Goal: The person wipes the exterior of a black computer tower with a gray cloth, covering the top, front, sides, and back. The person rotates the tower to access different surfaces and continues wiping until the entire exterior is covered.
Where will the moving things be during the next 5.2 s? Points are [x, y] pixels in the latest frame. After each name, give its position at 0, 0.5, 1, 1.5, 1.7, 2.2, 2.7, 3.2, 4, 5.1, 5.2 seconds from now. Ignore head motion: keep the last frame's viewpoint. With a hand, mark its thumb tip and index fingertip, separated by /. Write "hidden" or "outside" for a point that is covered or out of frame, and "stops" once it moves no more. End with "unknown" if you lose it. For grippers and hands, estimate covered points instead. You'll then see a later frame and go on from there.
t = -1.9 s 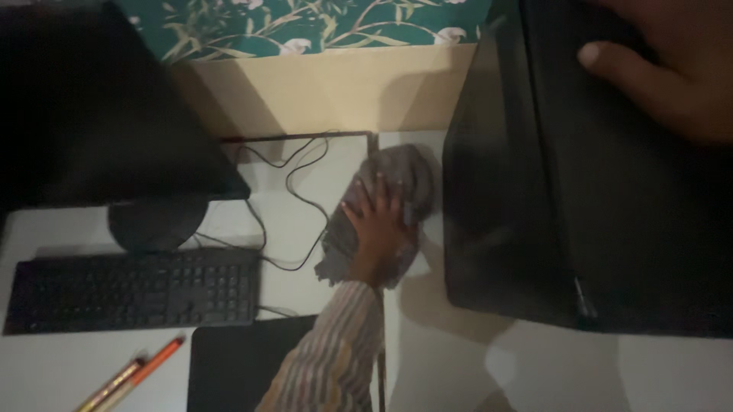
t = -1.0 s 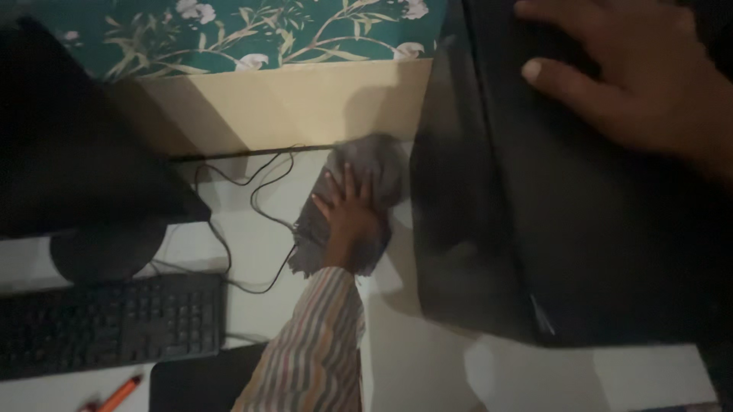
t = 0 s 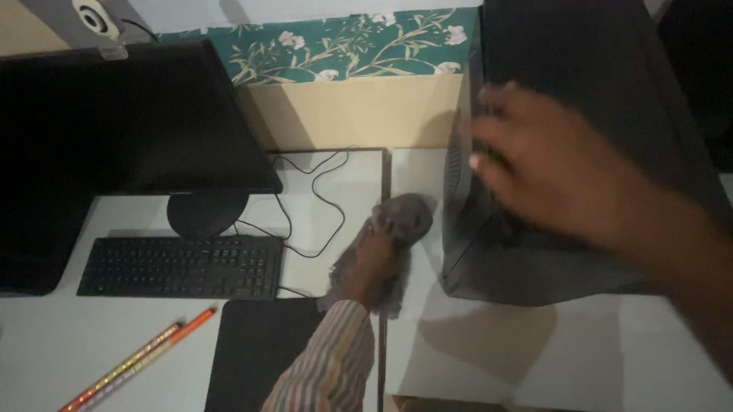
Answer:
gray cloth: [381, 252] [389, 243] [378, 280] [391, 243] [393, 230] [393, 224] [393, 228] [386, 273] [401, 185] [400, 301] [403, 318]
left hand: [396, 254]/[399, 239] [375, 237]/[369, 211] [354, 257]/[350, 236] [354, 257]/[351, 228] [354, 254]/[352, 232] [352, 262]/[353, 230] [351, 253]/[356, 234] [348, 259]/[364, 234] [325, 245]/[337, 237] [333, 241]/[349, 218] [333, 242]/[349, 219]
right hand: [486, 159]/[474, 126] [370, 269]/[368, 220] [370, 316]/[373, 268] [381, 276]/[381, 231] [380, 262]/[381, 217] [380, 252]/[383, 209] [383, 253]/[384, 219] [360, 296]/[385, 263] [372, 207]/[399, 174] [376, 330]/[401, 291] [386, 345]/[408, 305]

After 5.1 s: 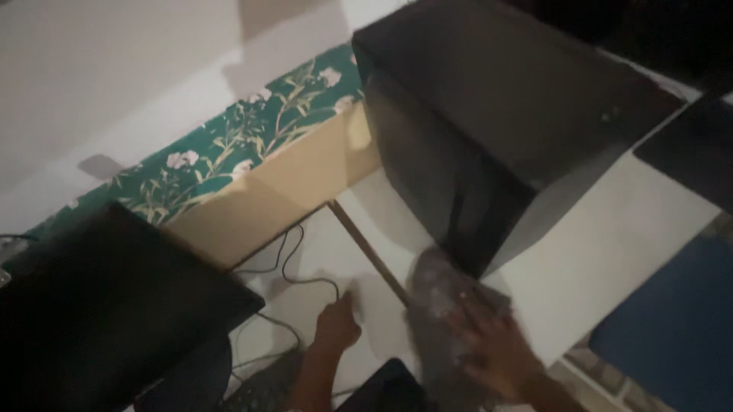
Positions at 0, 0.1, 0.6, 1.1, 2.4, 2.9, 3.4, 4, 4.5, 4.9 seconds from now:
gray cloth: [456, 320] [470, 333] [547, 294] [484, 331] [362, 249] [363, 246] [358, 242] [300, 299] [283, 290] [348, 261]
thin black cable: [285, 272] [285, 272] [285, 272] [285, 272] [274, 270] [277, 254] [285, 225] [244, 245] [264, 323] [239, 276]
left hand: [348, 324]/[345, 292] [349, 325]/[345, 293] [350, 334]/[343, 298] [362, 337]/[356, 308] [329, 304]/[291, 279] [305, 284]/[274, 260] [307, 249]/[291, 229] [258, 276]/[249, 255] [257, 283]/[250, 263] [258, 291]/[253, 272]
right hand: [460, 364]/[448, 312] [478, 370]/[463, 319] [523, 306]/[538, 268] [460, 344]/[482, 307] [348, 278]/[347, 246] [347, 277]/[347, 242] [345, 270]/[344, 238] [305, 342]/[285, 308] [278, 333]/[272, 300] [334, 295]/[338, 260]

